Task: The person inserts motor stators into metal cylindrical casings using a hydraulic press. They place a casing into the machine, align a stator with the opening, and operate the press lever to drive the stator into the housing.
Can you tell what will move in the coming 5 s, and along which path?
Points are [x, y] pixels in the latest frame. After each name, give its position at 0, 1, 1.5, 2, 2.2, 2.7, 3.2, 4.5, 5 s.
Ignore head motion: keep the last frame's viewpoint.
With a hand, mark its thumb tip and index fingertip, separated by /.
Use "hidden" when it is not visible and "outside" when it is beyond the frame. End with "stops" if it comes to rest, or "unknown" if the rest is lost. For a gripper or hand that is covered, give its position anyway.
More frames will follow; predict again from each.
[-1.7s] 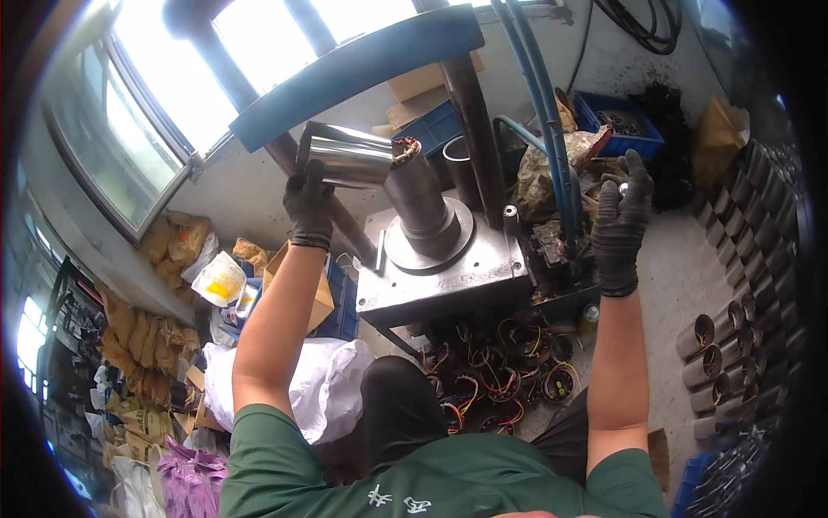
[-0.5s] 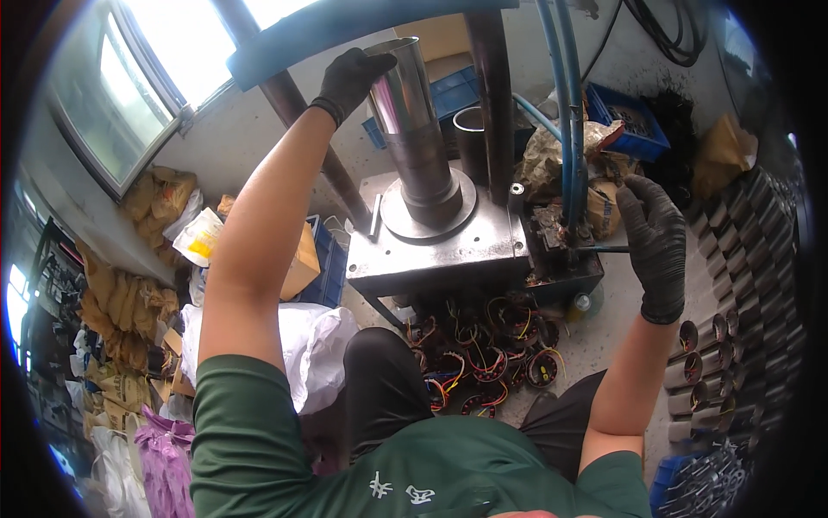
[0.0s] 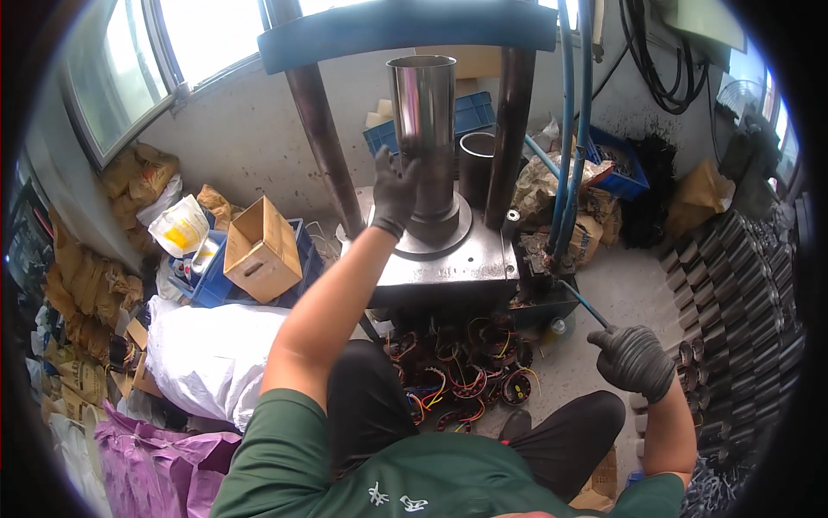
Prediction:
shiny steel cylindrical casing: [423, 104] [445, 99] [447, 103] [444, 107] [447, 105] [446, 109] [448, 113] [444, 132] [445, 136]
blue press lever with chrome ball knob: [590, 310] [589, 328] [587, 330] [590, 279] [599, 265] [584, 325] [585, 326] [582, 324] [582, 313]
left hand: [418, 163]/[384, 147] [443, 230]/[422, 204] stops
right hand: [606, 355]/[598, 338] [598, 396]/[607, 392] [602, 395]/[601, 384] [631, 233]/[645, 198] [644, 198]/[652, 170] [603, 389]/[599, 383] [602, 395]/[599, 387] [598, 394]/[597, 384] [613, 370]/[604, 360]

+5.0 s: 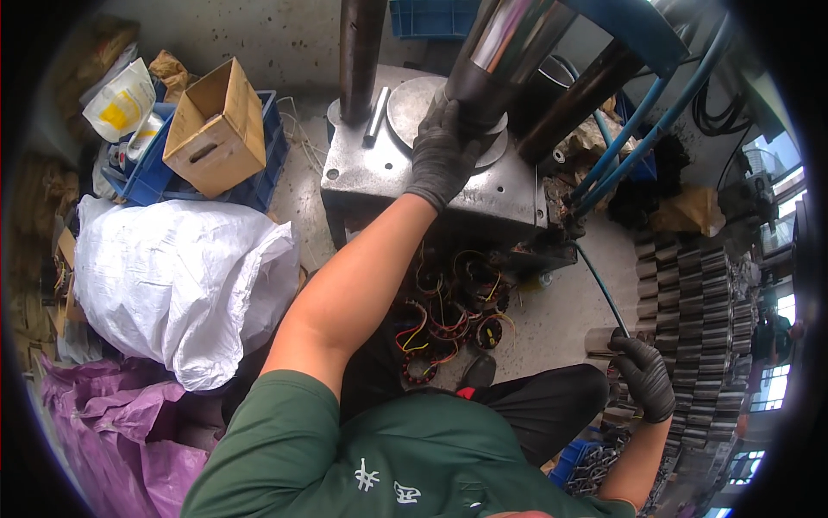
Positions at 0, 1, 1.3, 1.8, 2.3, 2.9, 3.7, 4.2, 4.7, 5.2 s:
blue press lever with chrome ball knob: [604, 291] [605, 295] [605, 296] [605, 293] [607, 284] [636, 229] [642, 229] [635, 230] [640, 228] [643, 225]
left hand: [471, 145]/[450, 100] [475, 144]/[452, 100] [477, 145]/[454, 98] [476, 143]/[451, 99] [472, 142]/[451, 98] [461, 178]/[459, 166] [498, 211]/[496, 183] [457, 196]/[453, 181] [455, 224]/[459, 206] [475, 254]/[496, 221]
right hand: [620, 361]/[614, 348] [618, 365]/[608, 353] [615, 365]/[608, 352] [618, 367]/[608, 355] [641, 338]/[635, 328] [702, 186]/[701, 165] [691, 177]/[691, 173] stops

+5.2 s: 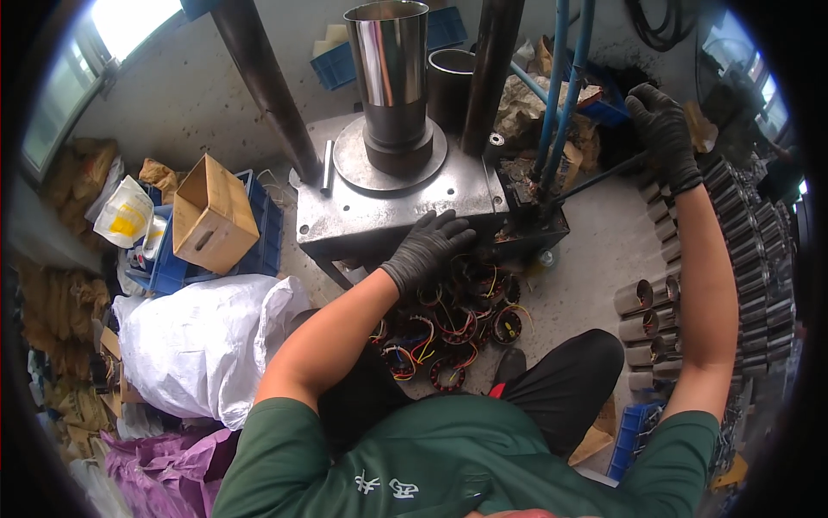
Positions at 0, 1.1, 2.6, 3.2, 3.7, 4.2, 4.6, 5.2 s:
shiny steel cylindrical casing: [388, 56] [388, 56] [478, 138] [488, 239] [497, 243] [505, 257] [494, 247] [496, 247]
dark steel cylindrical mandrel: [395, 123] [395, 123] [415, 110] [454, 172] [467, 170] [481, 183] [453, 179] [454, 174]
blue press lever with chrome ball knob: [611, 171] [617, 256] stops
left hand: [456, 257]/[464, 222] [494, 267]/[503, 233] [439, 180]/[446, 162] [462, 142]/[451, 142] [485, 144]/[461, 139] [489, 138]/[467, 146] [461, 138]/[449, 144] [471, 135]/[456, 134]
right hand: [627, 99]/[631, 94] [505, 207]/[507, 189] [453, 180]/[444, 163] [500, 246]/[492, 250] [508, 251]/[498, 251] [531, 270]/[519, 265] [538, 249]/[516, 239] [476, 269]/[466, 275]

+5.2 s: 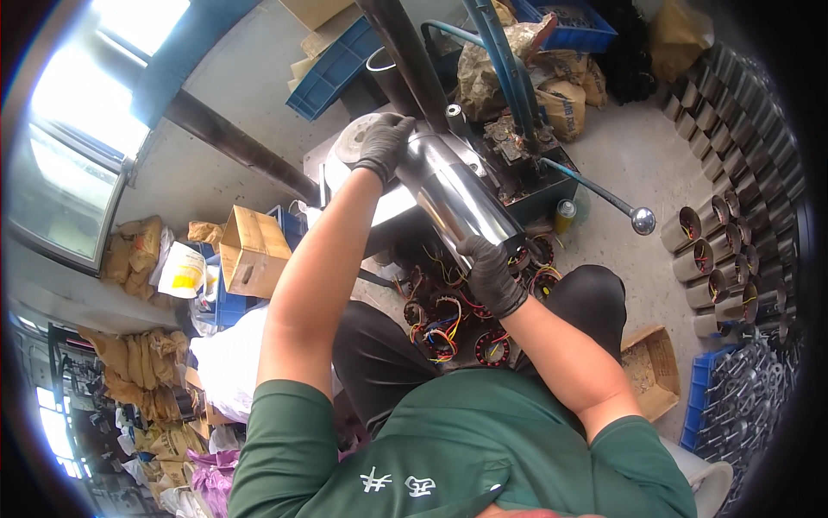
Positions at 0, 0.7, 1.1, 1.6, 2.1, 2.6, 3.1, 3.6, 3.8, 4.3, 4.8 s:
shiny steel cylindrical casing: [468, 215] [479, 218] [472, 224] [458, 224] [447, 211] [461, 217] [465, 225] [475, 222] [473, 224] [465, 213] [478, 222]
dark steel cylindrical mandrel: [423, 158] [443, 159] [432, 162] [402, 170] [413, 163] [427, 162] [421, 164] [402, 155] [427, 166] [434, 157] [442, 161]
left hand: [419, 118]/[413, 121] [443, 124]/[426, 129] [404, 125]/[408, 134] [351, 159]/[357, 150] [420, 130]/[410, 131] [428, 129]/[411, 133] [389, 136]/[396, 142] [352, 142]/[354, 136] [395, 137]/[387, 132] [436, 124]/[416, 132] [419, 122]/[414, 125]
right hand: [459, 242]/[451, 250] [476, 252]/[472, 243] [511, 224]/[477, 217] [488, 230]/[469, 220] [456, 222]/[448, 220] [480, 232]/[475, 233] [511, 211]/[476, 206] [486, 281]/[484, 255] [473, 274]/[474, 241] [479, 238]/[474, 227] [481, 271]/[476, 250]

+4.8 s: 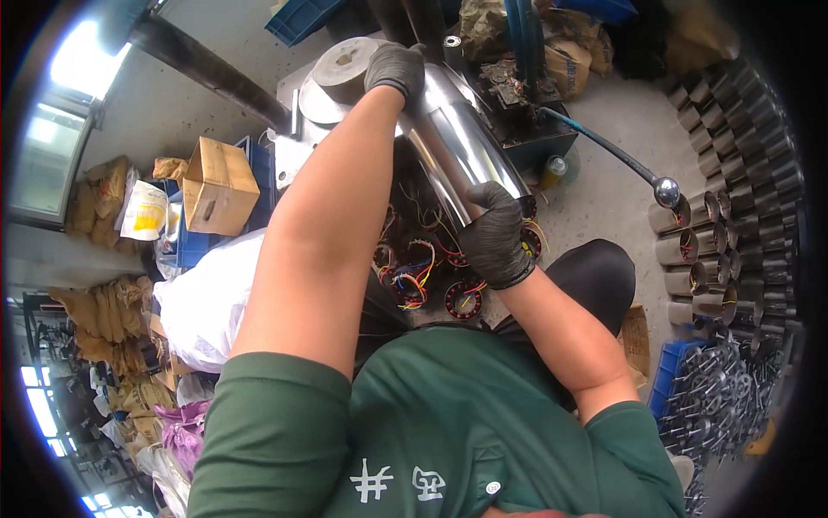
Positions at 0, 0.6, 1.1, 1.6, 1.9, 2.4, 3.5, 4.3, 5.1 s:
shiny steel cylindrical casing: [466, 163] [473, 164] [455, 155] [463, 153] [479, 156] [463, 167] [452, 155] [462, 169] [462, 147]
dark steel cylindrical mandrel: [433, 93] [396, 83] [417, 93] [428, 93] [442, 87] [391, 91] [419, 93] [405, 107] [429, 85]
left hand: [412, 51]/[405, 56] [334, 64]/[347, 64] [421, 56]/[409, 63] [426, 52]/[405, 60] [423, 45]/[414, 56] [328, 82]/[344, 81] [408, 61]/[391, 52] [358, 87]/[379, 91] [433, 60]/[420, 68]
right hand: [466, 216]/[463, 193] [527, 189]/[487, 149] [460, 203]/[454, 182] [467, 202]/[460, 184] [497, 177]/[475, 155] [504, 190]/[489, 182] [468, 174]/[461, 164] [516, 159]/[479, 151] [493, 155]/[480, 154]

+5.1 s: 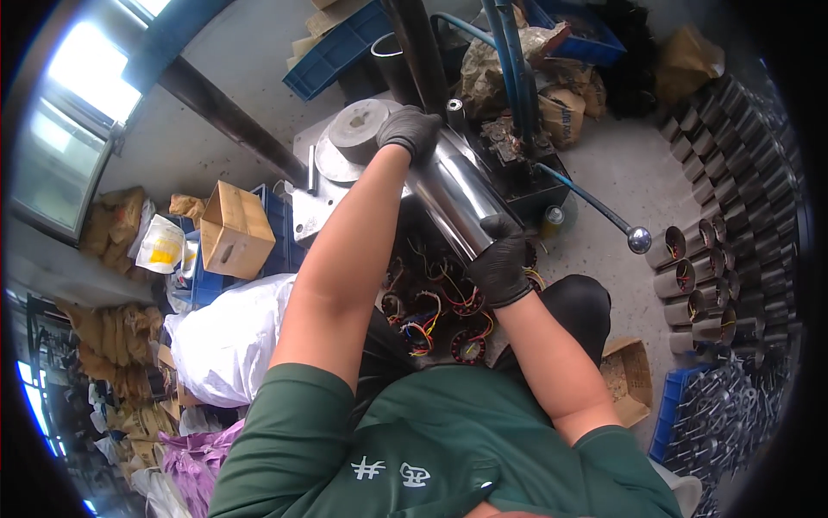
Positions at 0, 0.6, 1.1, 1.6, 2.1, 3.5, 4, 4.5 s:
shiny steel cylindrical casing: [463, 205] [461, 211] [467, 212] [457, 211] [444, 203] [581, 268] [606, 297] [683, 279]
dark steel cylindrical mandrel: [432, 146] [428, 151] [429, 150] [420, 156] [422, 141] [439, 170] [396, 170] [381, 173]
left hand: [436, 121]/[424, 127] [428, 112]/[405, 120] [415, 111]/[409, 115] [414, 108]/[400, 118] [416, 118]/[409, 108] [388, 119]/[389, 113] [378, 113]/[382, 114] [355, 113]/[349, 117]
right hand: [490, 213]/[479, 212] [490, 230]/[478, 224] [490, 246]/[475, 236] [510, 195]/[472, 184] [501, 203]/[480, 197] [595, 246]/[589, 249] [591, 285]/[595, 285] [676, 273]/[679, 275]

